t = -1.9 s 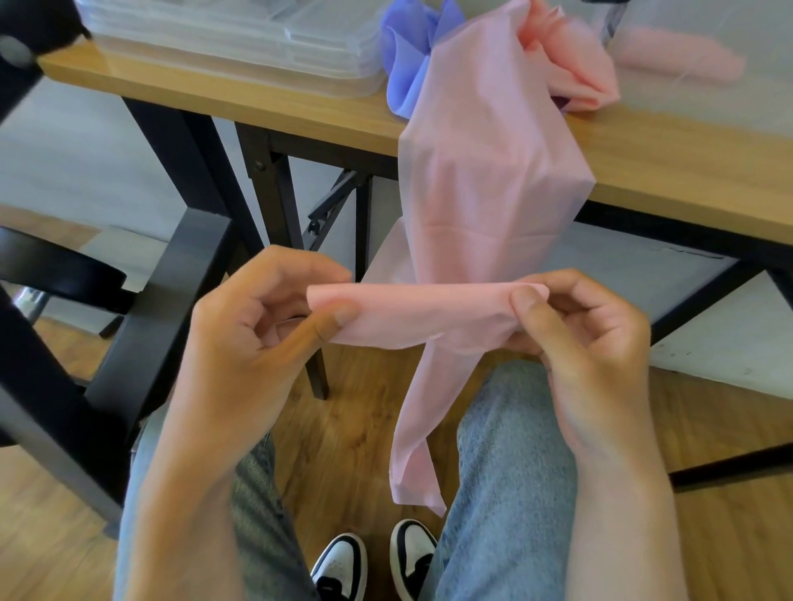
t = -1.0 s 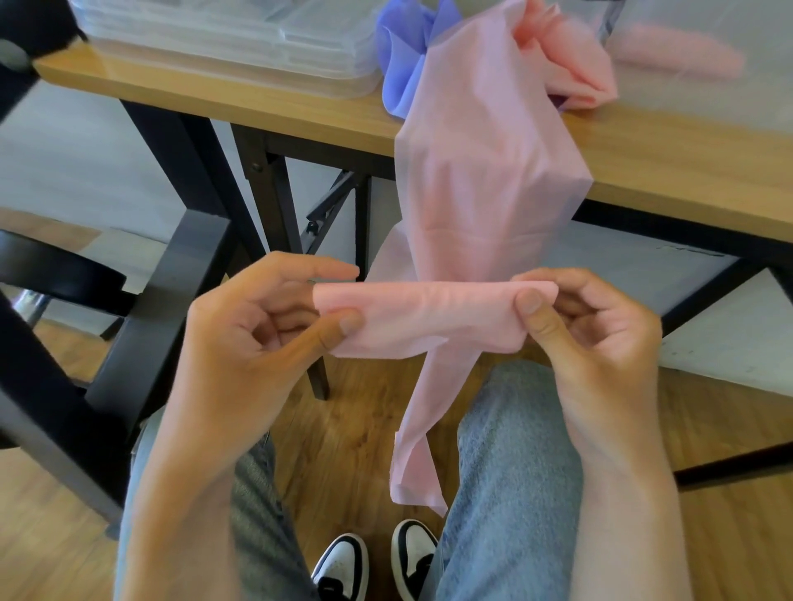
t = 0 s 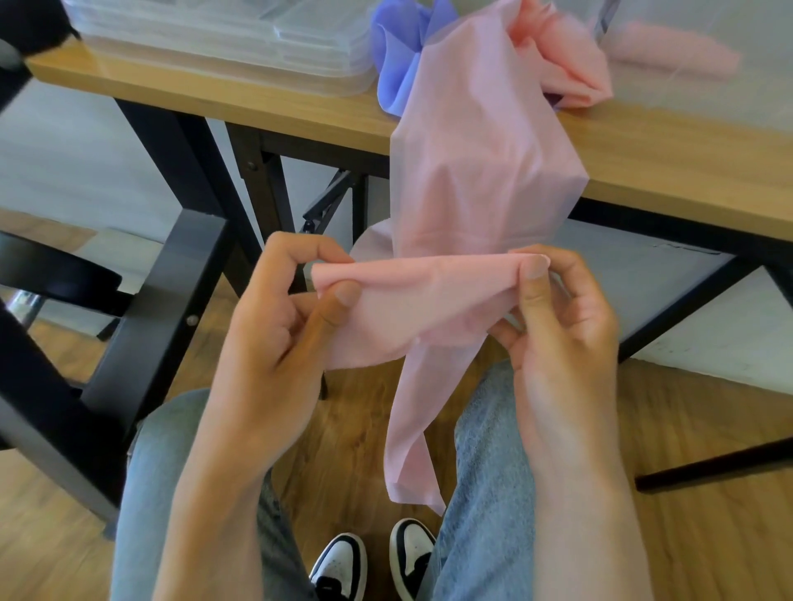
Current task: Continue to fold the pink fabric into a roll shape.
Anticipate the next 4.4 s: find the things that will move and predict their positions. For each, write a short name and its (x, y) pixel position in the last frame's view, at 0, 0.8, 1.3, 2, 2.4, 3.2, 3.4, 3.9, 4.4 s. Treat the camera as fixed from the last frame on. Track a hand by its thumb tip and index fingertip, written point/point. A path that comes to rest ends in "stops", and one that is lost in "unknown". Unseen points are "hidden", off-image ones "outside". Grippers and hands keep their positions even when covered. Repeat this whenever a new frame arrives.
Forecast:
pink fabric strip: (424, 297) (420, 333) (404, 311) (408, 313) (422, 315) (426, 318) (427, 325) (416, 314) (436, 308)
left hand: (348, 280)/(351, 256) (356, 302)/(348, 272) (332, 292)/(328, 268) (336, 295)/(331, 271) (338, 316)/(335, 276) (346, 316)/(353, 271) (349, 330)/(351, 280) (334, 308)/(338, 278) (354, 315)/(346, 260)
right hand: (532, 259)/(508, 267) (500, 277)/(473, 304) (494, 300)/(481, 270) (494, 301)/(485, 276) (513, 290)/(501, 287) (514, 301)/(500, 303) (518, 303)/(507, 268) (490, 316)/(484, 307) (530, 294)/(523, 283)

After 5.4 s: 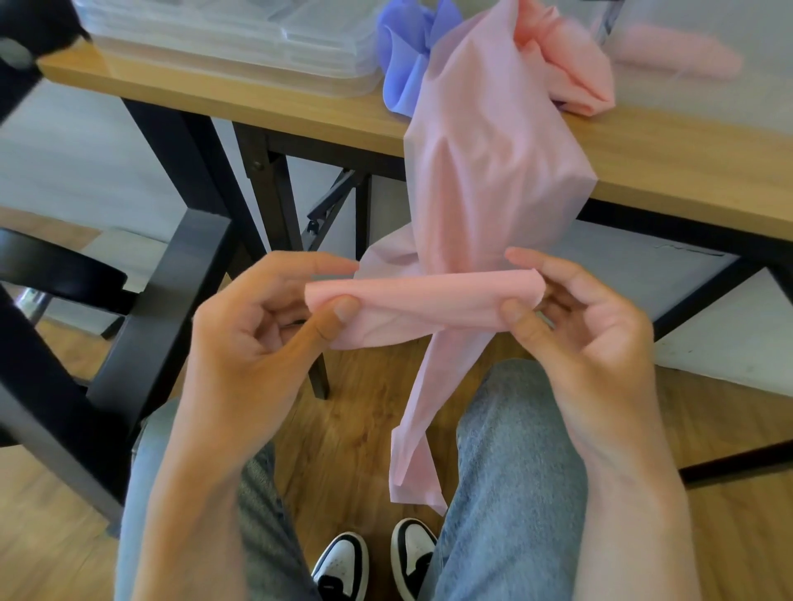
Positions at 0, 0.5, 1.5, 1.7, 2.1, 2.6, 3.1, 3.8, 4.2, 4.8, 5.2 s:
pink fabric strip: (426, 302) (423, 298) (415, 296) (409, 303) (413, 309) (413, 313) (412, 307) (418, 311) (419, 326) (414, 310) (413, 311)
left hand: (349, 301)/(349, 255) (353, 291)/(353, 254) (353, 297)/(346, 271) (349, 298)/(343, 271) (354, 290)/(340, 261) (363, 309)/(357, 277) (353, 305)/(352, 270) (346, 295)/(351, 262) (365, 322)/(365, 281) (354, 309)/(355, 279) (342, 297)/(355, 265)
right hand: (511, 303)/(513, 254) (513, 297)/(511, 267) (518, 291)/(506, 266) (481, 313)/(498, 266) (495, 313)/(496, 283) (474, 332)/(491, 276) (493, 327)/(501, 282) (512, 296)/(494, 283) (505, 308)/(492, 298) (495, 317)/(493, 277) (517, 310)/(498, 285)

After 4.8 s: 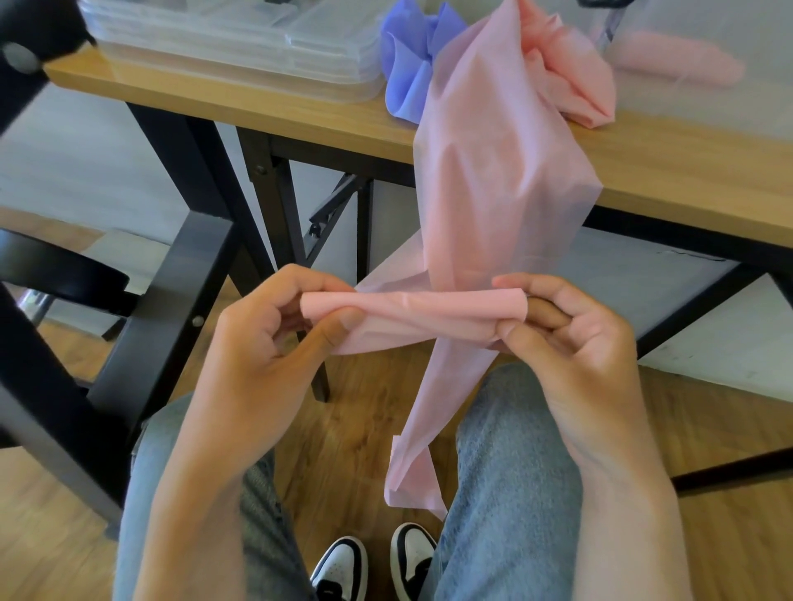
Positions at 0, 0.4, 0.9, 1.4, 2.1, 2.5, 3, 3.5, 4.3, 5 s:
pink fabric strip: (415, 315) (415, 316) (408, 316) (405, 357) (404, 354) (407, 341) (410, 352) (413, 352) (415, 345) (418, 348)
left hand: (356, 313)/(356, 283) (344, 302)/(357, 270) (365, 315)/(357, 269) (375, 337)/(375, 307) (361, 349)/(360, 329) (357, 325)/(352, 300) (353, 315)/(352, 298) (354, 323)/(345, 276) (334, 297)/(336, 259) (350, 312)/(344, 273)
right hand: (496, 322)/(495, 282) (518, 316)/(500, 291) (486, 324)/(475, 298) (482, 342)/(467, 329) (474, 332)/(465, 317) (471, 319)/(480, 291) (502, 301)/(493, 307) (499, 307)/(484, 304) (505, 302)/(492, 292) (503, 305)/(487, 304)

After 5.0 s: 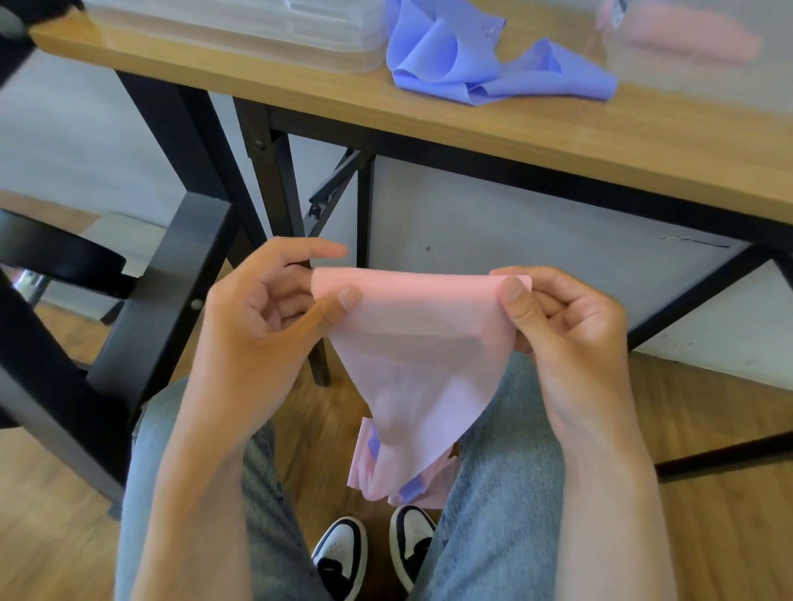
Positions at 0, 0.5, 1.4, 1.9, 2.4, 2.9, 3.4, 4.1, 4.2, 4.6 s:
pink fabric strip: (421, 327) (415, 332) (418, 328) (419, 330) (420, 338) (421, 340) (419, 344) (427, 348) stops
left hand: (352, 289)/(345, 249) (344, 282)/(345, 265) (353, 300)/(353, 272) (364, 306)/(365, 269) (370, 315)/(369, 286) (373, 326)/(372, 288) (371, 321)/(370, 287) (379, 333)/(378, 296) (376, 330)/(378, 295) (378, 326)/(377, 292)
right hand: (509, 283)/(492, 283) (493, 304)/(491, 281) (495, 309)/(489, 277) (484, 301)/(478, 264) (471, 301)/(470, 293) (470, 313)/(470, 300) (465, 329)/(466, 301) (469, 315)/(465, 306) (466, 321)/(467, 302) (461, 323)/(464, 303)

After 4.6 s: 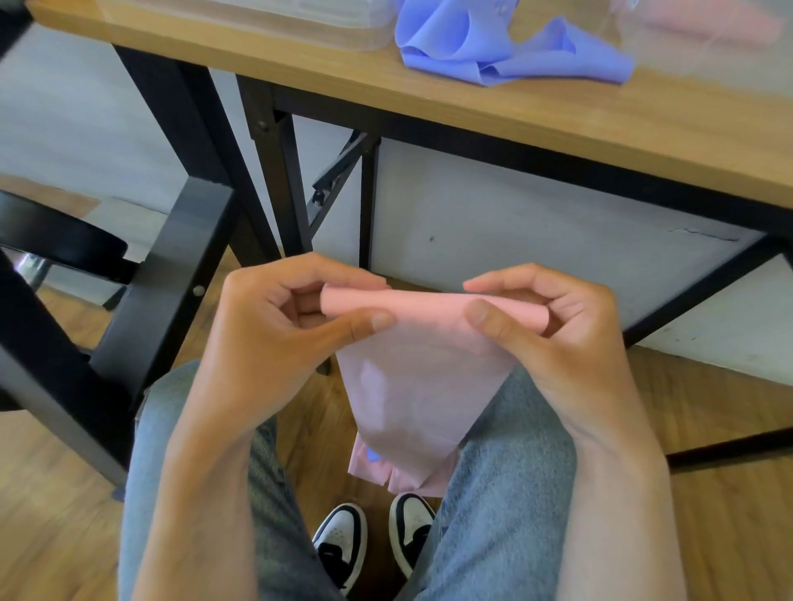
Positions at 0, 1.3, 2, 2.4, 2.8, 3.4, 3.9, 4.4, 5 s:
pink fabric strip: (429, 340) (420, 335) (428, 334) (424, 332) (418, 330) (428, 333) (430, 327) (423, 319) (428, 326)
left hand: (384, 312)/(382, 277) (373, 296)/(364, 270) (373, 298)/(364, 265) (368, 298)/(360, 266) (366, 292)/(359, 267) (374, 308)/(363, 267) (365, 286)/(360, 264) (367, 276)/(365, 261) (382, 303)/(377, 267)
right hand: (468, 310)/(472, 290) (462, 320)/(468, 278) (476, 301)/(479, 276) (471, 309)/(477, 274) (465, 316)/(471, 277) (481, 293)/(484, 280) (484, 294)/(494, 261) (472, 300)/(480, 270) (489, 281)/(488, 276)

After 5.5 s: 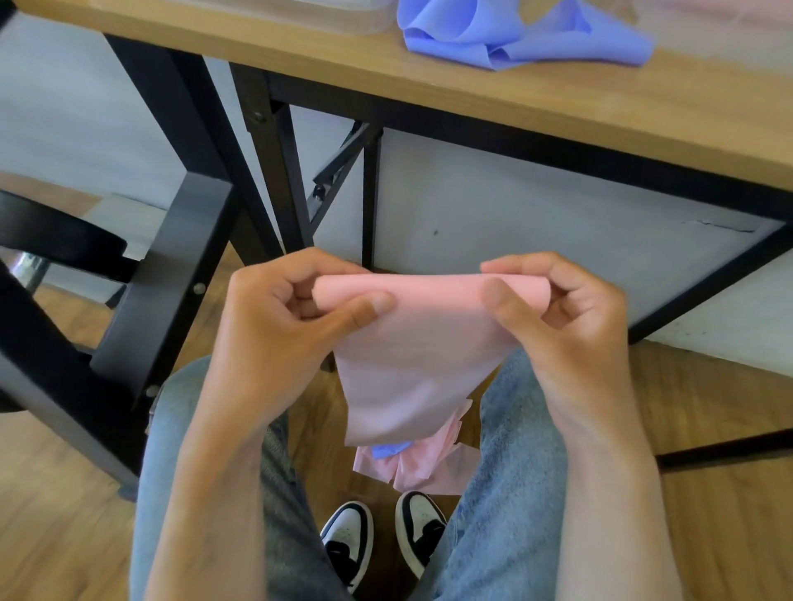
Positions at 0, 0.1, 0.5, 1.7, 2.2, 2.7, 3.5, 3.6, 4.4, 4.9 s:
pink fabric strip: (426, 325) (421, 323) (422, 315) (425, 322) (419, 318) (420, 325) (440, 315) (439, 313) (438, 317) (425, 316)
left hand: (382, 292)/(373, 270) (376, 283)/(369, 273) (375, 276)/(371, 269) (375, 288)/(363, 253) (379, 288)/(366, 259) (375, 283)/(363, 255) (381, 300)/(369, 247) (376, 300)/(366, 245) (372, 295)/(366, 260) (363, 288)/(357, 267)
right hand: (480, 288)/(486, 272) (472, 303)/(482, 274) (476, 299)/(487, 267) (471, 287)/(485, 275) (469, 302)/(478, 274) (467, 315)/(481, 277) (497, 270)/(511, 260) (502, 269)/(510, 253) (499, 280)/(498, 271) (475, 294)/(487, 263)

